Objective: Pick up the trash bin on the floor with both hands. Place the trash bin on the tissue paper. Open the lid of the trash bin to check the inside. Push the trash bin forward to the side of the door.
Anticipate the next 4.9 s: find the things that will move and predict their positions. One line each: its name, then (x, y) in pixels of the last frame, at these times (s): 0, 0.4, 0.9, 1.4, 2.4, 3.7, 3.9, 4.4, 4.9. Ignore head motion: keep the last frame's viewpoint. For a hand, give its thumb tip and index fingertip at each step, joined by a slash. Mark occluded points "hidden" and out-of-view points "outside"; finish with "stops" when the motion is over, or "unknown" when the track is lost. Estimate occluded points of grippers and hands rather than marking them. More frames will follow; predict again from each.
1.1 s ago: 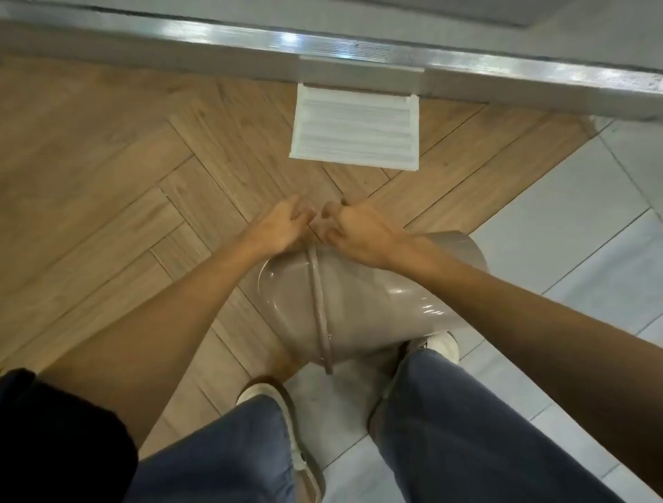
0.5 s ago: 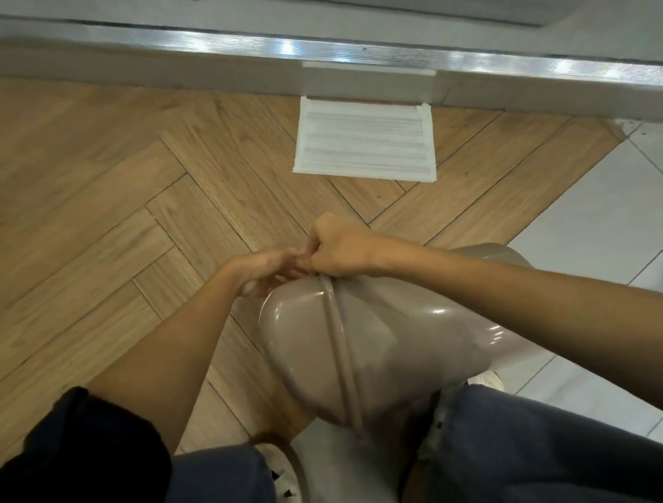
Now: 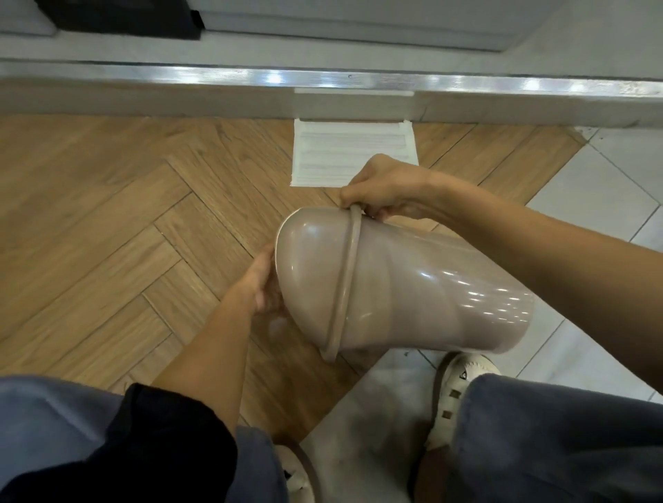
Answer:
beige trash bin with white swing lid: (399, 282) (377, 243) (382, 195) (408, 224) (408, 184) (384, 71) (386, 65) (388, 62) (388, 55)
left hand: (290, 243)/(309, 262) (261, 174)/(294, 206) (288, 91)/(313, 141) (335, 123)/(329, 166) (279, 159)/(304, 151) outside/(315, 23) outside/(322, 22) outside/(314, 28) outside/(313, 25)
right hand: (344, 208)/(353, 210) (375, 154)/(364, 157) (436, 106)/(435, 117) (465, 155)/(445, 149) (472, 163)/(470, 141) outside/(436, 6) outside outside/(435, 4) outside/(442, 1)

